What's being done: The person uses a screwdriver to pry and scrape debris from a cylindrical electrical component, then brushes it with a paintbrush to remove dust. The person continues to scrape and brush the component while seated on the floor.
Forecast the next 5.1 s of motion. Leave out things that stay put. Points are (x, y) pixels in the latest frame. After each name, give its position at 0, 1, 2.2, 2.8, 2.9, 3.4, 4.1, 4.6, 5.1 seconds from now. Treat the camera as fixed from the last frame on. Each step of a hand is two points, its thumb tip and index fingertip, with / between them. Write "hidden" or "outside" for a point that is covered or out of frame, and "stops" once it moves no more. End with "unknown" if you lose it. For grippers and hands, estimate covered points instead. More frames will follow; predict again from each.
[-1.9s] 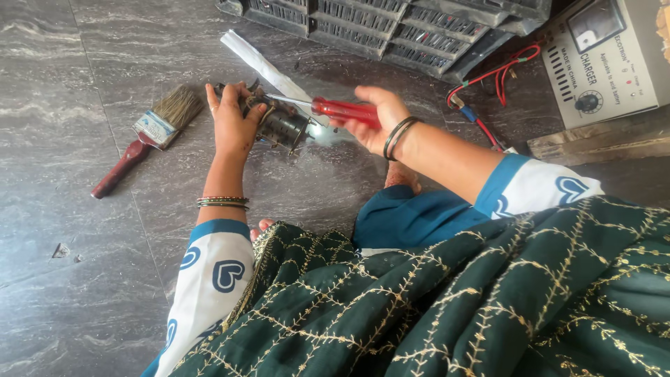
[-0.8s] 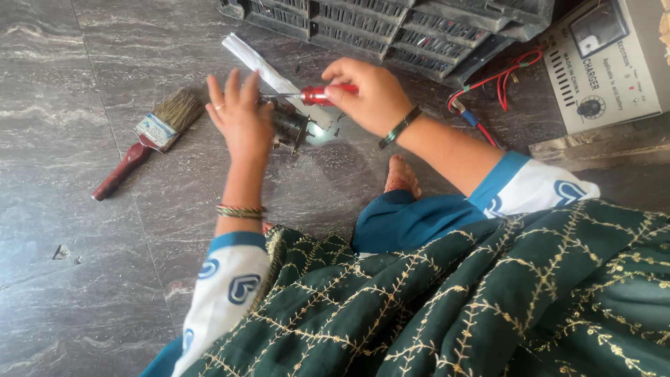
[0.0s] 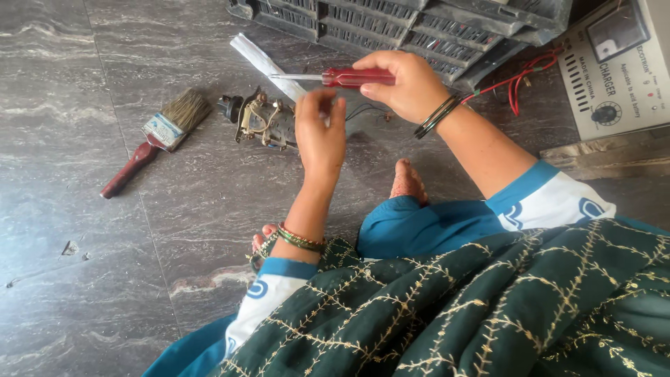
red-handled screwdriver: (335, 78) (331, 137) (309, 153) (295, 158) (297, 153) (297, 142) (297, 140) (296, 138) (288, 128)
cylindrical electrical component: (266, 120) (275, 138) (256, 146) (252, 147) (252, 147) (246, 148) (243, 142) stops
left hand: (337, 103)/(329, 94) (297, 168)/(294, 140) (284, 174)/(280, 148) (287, 151)/(294, 155) (284, 147)/(299, 150) (277, 135)/(297, 135) (280, 131)/(293, 131) (276, 125)/(291, 125) (267, 135)/(240, 131)
right hand: (365, 92)/(359, 71) (349, 155)/(349, 134) (327, 174)/(321, 156) (315, 191)/(303, 186) (314, 193)/(303, 189) (326, 152)/(314, 149) (320, 153)/(313, 143) (318, 150)/(314, 142) (319, 144)/(310, 120)

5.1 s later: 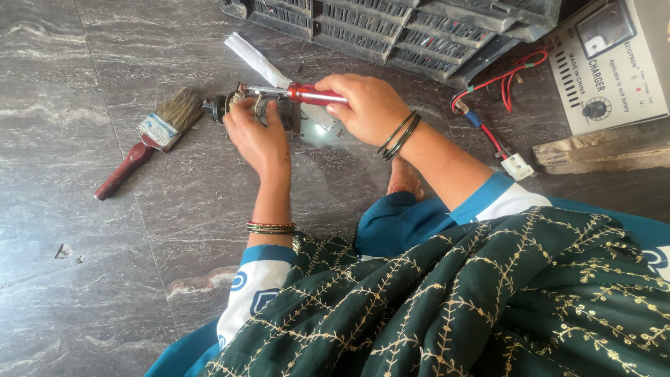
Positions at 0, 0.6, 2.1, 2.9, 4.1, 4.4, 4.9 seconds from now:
red-handled screwdriver: (299, 93) (309, 89) (332, 107) (345, 108) (388, 129) (389, 150) (432, 160)
cylindrical electrical component: (256, 112) (262, 113) (270, 116) (274, 122) (281, 138) (285, 146) (299, 165)
left hand: (276, 106)/(249, 102) (286, 127)/(242, 89) (301, 136)/(250, 86) (308, 145)/(249, 88) (324, 167)/(254, 96) (332, 179)/(256, 99) (358, 211)/(259, 105)
right hand: (329, 109)/(320, 86) (326, 97)/(325, 86) (362, 107)/(355, 116) (385, 132)/(385, 109) (448, 161)/(464, 106) (450, 165)/(421, 167) (564, 156)/(521, 142)

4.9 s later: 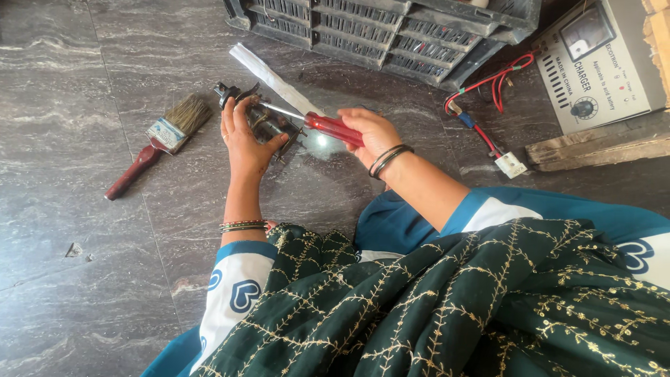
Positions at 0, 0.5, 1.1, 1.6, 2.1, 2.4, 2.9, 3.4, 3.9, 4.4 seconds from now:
red-handled screwdriver: (314, 121) (320, 126) (337, 133) (370, 152) (408, 123) (299, 179) stops
cylindrical electrical component: (263, 120) (265, 126) (270, 133) (280, 145) (274, 139) (259, 134) (251, 140) (247, 145) stops
left hand: (287, 141)/(249, 100) (294, 149)/(250, 101) (304, 160)/(251, 104) (320, 180)/(255, 107) (316, 173)/(252, 103) (286, 153)/(249, 108) (280, 159)/(243, 119) (279, 163)/(240, 123) stops
right hand: (347, 116)/(339, 113) (343, 144)/(343, 121) (370, 159)/(375, 120) (414, 185)/(409, 153) (415, 152)/(430, 119) (274, 115)/(277, 101) (233, 110)/(247, 109) (230, 110)/(247, 115) (232, 117)/(247, 109) (229, 120)/(245, 108)

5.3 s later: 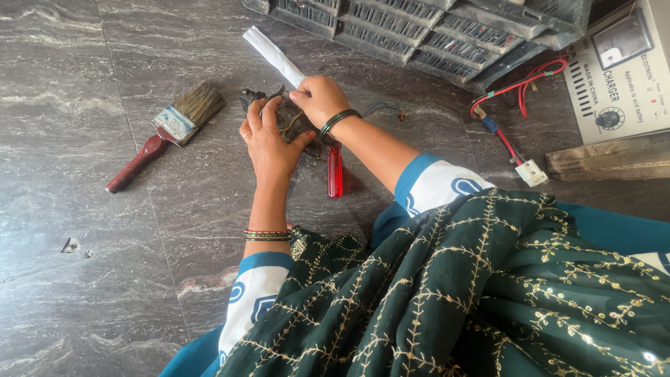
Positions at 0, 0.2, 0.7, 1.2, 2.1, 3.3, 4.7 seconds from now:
cylindrical electrical component: (288, 121) (288, 122) (288, 122) (289, 124) (278, 121) (278, 121) (273, 135)
small round brown piece: hidden hidden hidden hidden (339, 117) hidden (357, 138)
left hand: (314, 140)/(278, 100) (316, 140)/(280, 100) (314, 143)/(279, 101) (314, 144)/(279, 102) (334, 123)/(328, 115) (306, 136)/(302, 127) (268, 152)/(265, 141)
right hand: (284, 91)/(292, 96) (286, 97)/(291, 94) (286, 100)/(289, 90) (283, 107)/(283, 94) (343, 127)/(339, 108) (342, 132)/(349, 128) (257, 118)/(265, 112)

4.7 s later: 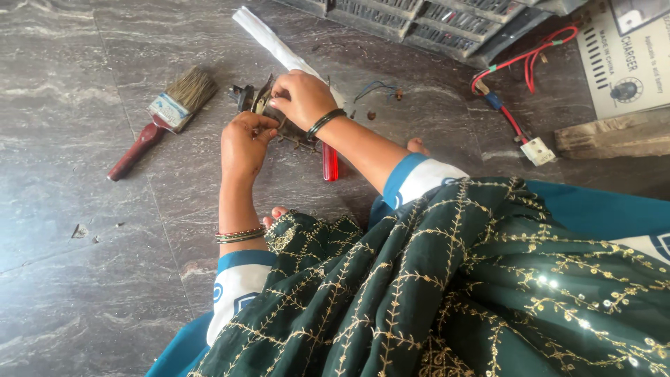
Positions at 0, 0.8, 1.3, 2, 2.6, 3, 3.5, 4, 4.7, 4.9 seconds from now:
cylindrical electrical component: (277, 115) (274, 116) (292, 127) (266, 119) (204, 103) (201, 98) (201, 102) (216, 105) (242, 88) (258, 86)
paintbrush with maroon handle: (163, 119) (156, 117) (308, 28) (336, 44) (263, 90) (254, 141) (269, 110) (240, 97) (313, 51) (358, 60)
left hand: (274, 133)/(271, 122) (154, 147)/(140, 132) (305, 94)/(293, 69) (249, 80)/(232, 75) (176, 95)/(142, 101) (167, 78)/(136, 86) (179, 98)/(149, 104) (198, 110)/(166, 106) (206, 96)/(209, 45) (233, 81)/(226, 37)
right hand: (261, 97)/(269, 91) (272, 98)/(279, 93) (310, 73)/(303, 71) (334, 87)/(334, 84) (306, 117)/(294, 87) (290, 157)/(282, 134) (307, 129)/(297, 117) (301, 102)/(287, 89) (377, 70)/(339, 60) (399, 73)/(371, 52)

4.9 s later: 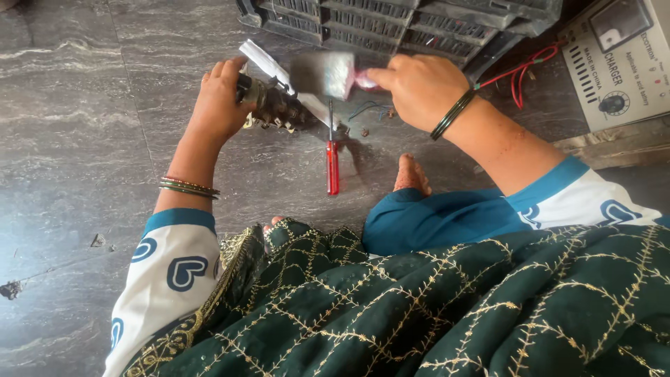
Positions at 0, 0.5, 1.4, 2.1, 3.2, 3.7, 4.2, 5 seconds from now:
cylindrical electrical component: (270, 103) (277, 97) (278, 96) (276, 97) (277, 98) (267, 98) (262, 131) (264, 119)
paintbrush with maroon handle: (350, 76) (328, 81) (333, 72) (341, 81) (332, 112) (345, 81) (332, 94) (334, 93)
left hand: (249, 99)/(243, 62) (256, 73)/(246, 31) (255, 82)/(246, 49) (252, 84)/(238, 57) (258, 73)/(239, 41) (233, 81)/(233, 67) (219, 137)/(226, 123) (229, 82)/(238, 92)
right hand: (392, 87)/(367, 70) (371, 108)/(351, 91) (372, 106)/(364, 79) (380, 110)/(373, 91) (367, 124)/(348, 100) (388, 107)/(370, 80) (377, 114)/(359, 88) (379, 110)/(361, 93)

